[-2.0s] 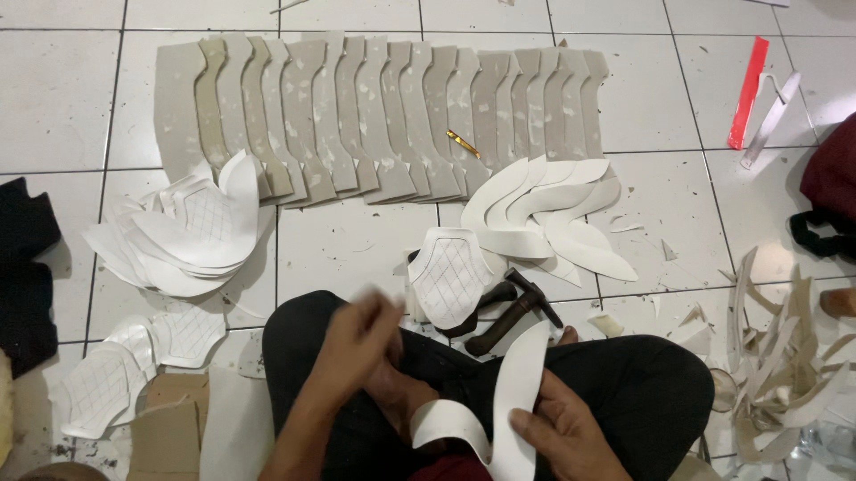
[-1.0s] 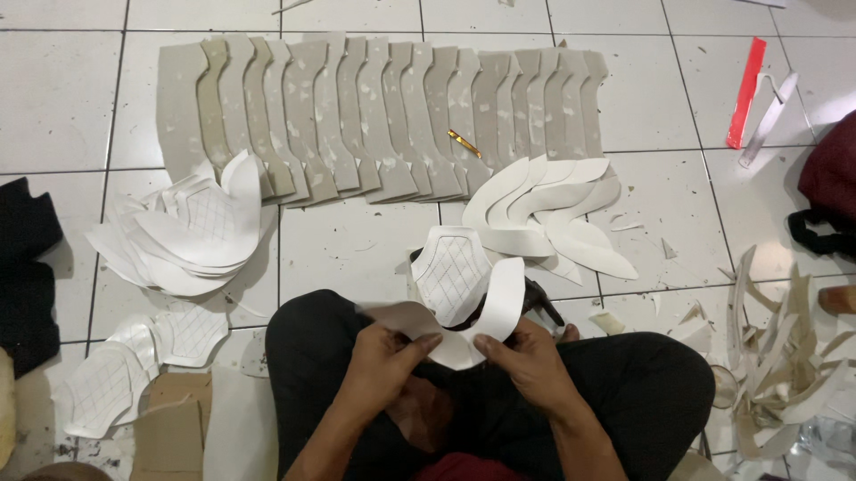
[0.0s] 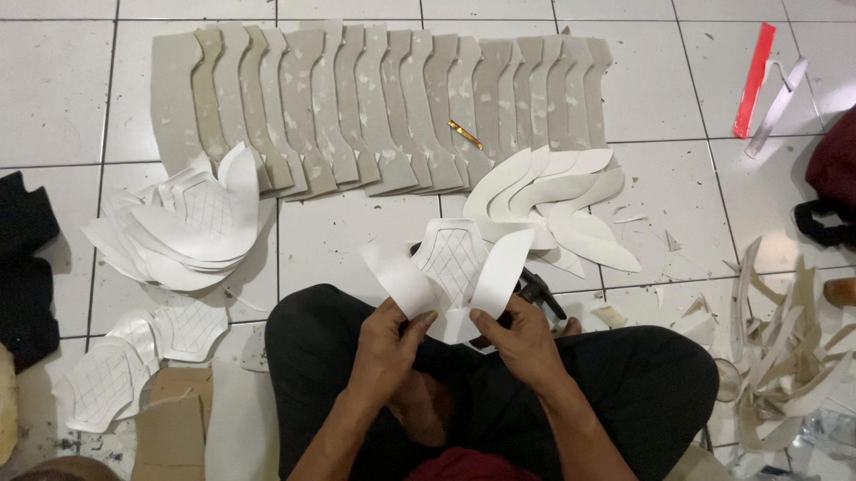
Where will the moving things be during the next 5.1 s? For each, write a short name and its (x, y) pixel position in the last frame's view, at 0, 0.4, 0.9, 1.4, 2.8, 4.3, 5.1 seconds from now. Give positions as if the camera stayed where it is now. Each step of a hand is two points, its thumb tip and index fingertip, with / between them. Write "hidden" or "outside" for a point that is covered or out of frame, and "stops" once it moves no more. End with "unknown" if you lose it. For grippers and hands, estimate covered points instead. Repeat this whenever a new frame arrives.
left hand: (432, 317)/(433, 303) (428, 311)/(430, 300) (431, 312)/(431, 298) (455, 313)/(425, 299) (453, 308)/(428, 291) (457, 306)/(426, 289) (433, 296)/(430, 286)
right hand: (474, 312)/(470, 302) (471, 313)/(468, 298) (471, 312)/(470, 296) (469, 311)/(476, 293) (479, 291)/(489, 263) (480, 264)/(484, 263) (468, 322)/(466, 301)

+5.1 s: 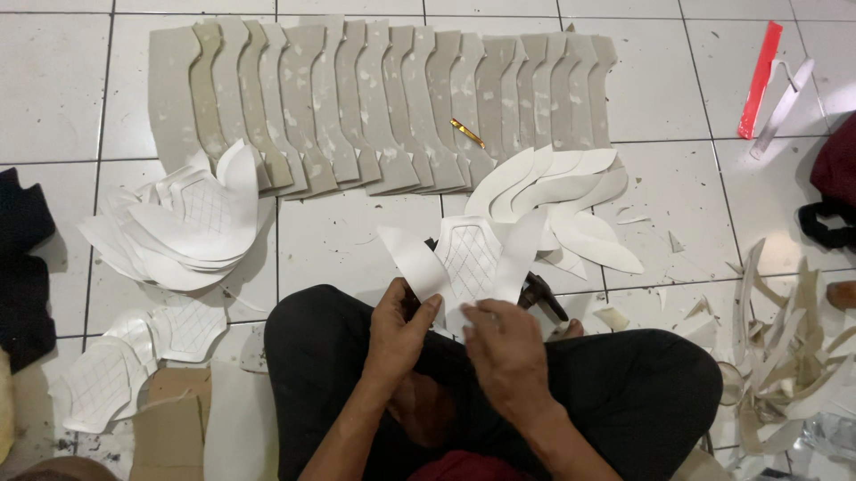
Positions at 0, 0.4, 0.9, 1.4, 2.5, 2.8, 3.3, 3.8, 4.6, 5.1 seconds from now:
white U-shaped leather piece: (457, 318) (453, 315) (451, 315) (446, 313) (444, 312) (443, 313) (454, 321) (453, 327) (472, 310) (481, 305)
white quilted shoe panel: (469, 259) (467, 259) (466, 258) (468, 257) (468, 256) (469, 256) (453, 260) (448, 266) (441, 258) (441, 258)
left hand: (436, 299)/(434, 289) (440, 296)/(436, 288) (435, 290)/(431, 273) (436, 284)/(428, 270) (430, 268)/(421, 260) (432, 265)/(417, 262) (420, 261)/(402, 258) (432, 283)/(410, 265) (473, 301)/(477, 290) (471, 309)/(477, 287)
right hand: (473, 326)/(470, 304) (463, 334)/(455, 305) (461, 335)/(455, 306) (448, 338)/(452, 294) (440, 335)/(446, 290) (440, 335)/(446, 289) (536, 287)/(537, 287) (522, 293)/(537, 295) (487, 269)/(488, 258) (488, 275)/(496, 275)

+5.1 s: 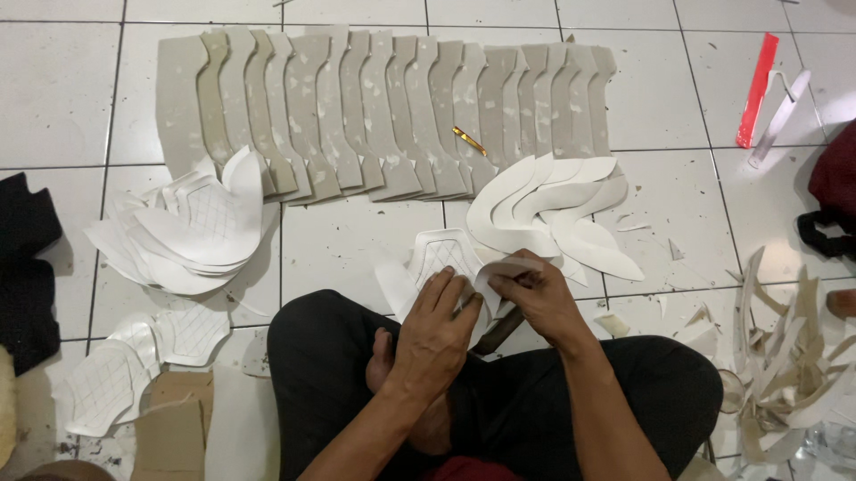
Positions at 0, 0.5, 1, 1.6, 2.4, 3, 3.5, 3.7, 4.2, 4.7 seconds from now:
white U-shaped leather piece: (481, 310) (482, 305) (454, 333) (445, 336) (439, 338) (450, 325) (464, 322) (463, 325) (465, 331) (481, 332)
white quilted shoe panel: (443, 263) (443, 261) (446, 272) (442, 273) (433, 275) (440, 263) (470, 262) (472, 264) (483, 267) (491, 275)
hammer: (503, 329) (503, 329) (503, 329) (509, 321) (554, 287) (507, 314) (505, 345) (503, 337) (486, 301) (570, 271)
left hand: (472, 314)/(478, 292) (467, 312)/(480, 281) (427, 300)/(392, 269) (415, 289)/(401, 281) (406, 302)/(394, 284) (411, 287)/(407, 281) (436, 282)/(432, 288) (419, 281)/(415, 277) (432, 295)/(427, 275) (444, 302)/(440, 298)
right hand: (489, 280)/(497, 281) (481, 270)/(483, 278) (496, 266)/(490, 274) (515, 304)/(532, 304) (538, 307)/(554, 278) (498, 332)/(502, 312) (493, 355)/(505, 319) (492, 351)/(499, 311) (476, 323)/(480, 299) (546, 283)/(550, 280)

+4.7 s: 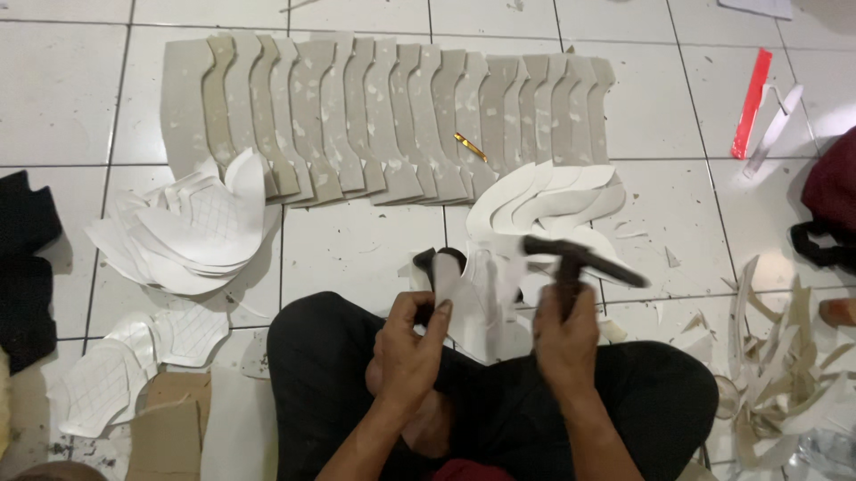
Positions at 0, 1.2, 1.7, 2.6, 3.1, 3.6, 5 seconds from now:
white U-shaped leather piece: (481, 337) (469, 383) (466, 388) (461, 392) (197, 262) (207, 254) (207, 254)
white quilted shoe panel: (492, 281) (470, 312) (460, 321) (460, 324) (205, 218) stops
hammer: (570, 278) (534, 325) stops
left hand: (446, 306)/(441, 302) (431, 322)/(435, 295) (424, 339)/(425, 326) (434, 363)/(411, 328) (196, 283)/(151, 287) (329, 328)/(306, 298) (354, 297)/(347, 293)
right hand: (546, 289)/(550, 286) (536, 326)/(520, 305) (514, 321)/(507, 301) (504, 328)/(503, 311) (542, 322)/(529, 319) (533, 319)/(524, 317) (497, 267)/(504, 254)

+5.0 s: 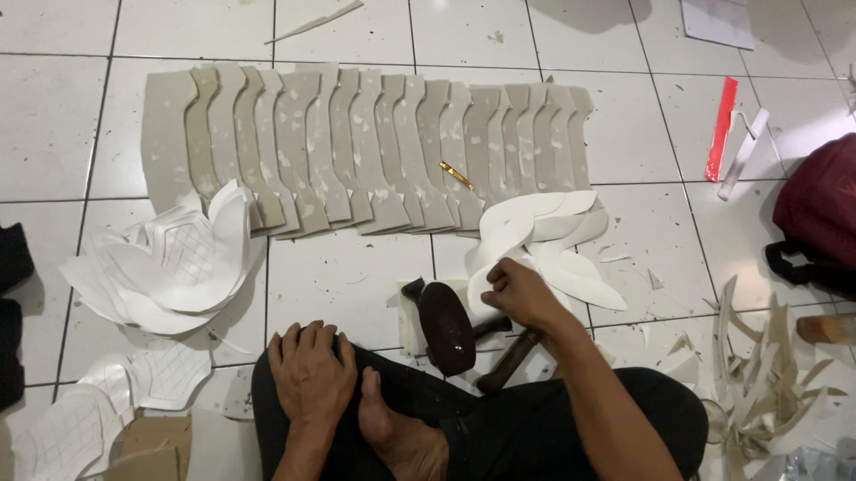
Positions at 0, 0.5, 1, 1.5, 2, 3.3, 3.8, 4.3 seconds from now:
white U-shaped leather piece: (498, 261) (550, 309) (498, 398) (494, 400) (625, 420) (472, 382) (470, 379) (514, 382)
white U-shaped leather piece: (515, 247) (557, 318) (495, 399) (481, 428) (353, 287) (289, 275) stops
left hand: (340, 334)/(332, 329) (336, 339)/(333, 327) (507, 406)/(493, 372) (482, 401)/(478, 377) (336, 318)/(346, 328) (435, 356)/(433, 368) (445, 373)/(438, 338) (291, 359)/(286, 343)
right hand: (485, 297)/(491, 283) (592, 294)/(603, 280) (506, 421)/(514, 406) (518, 461)/(524, 431) (632, 384)/(614, 370) (516, 363)/(506, 334) (508, 371)/(495, 344) (531, 373)/(536, 343)

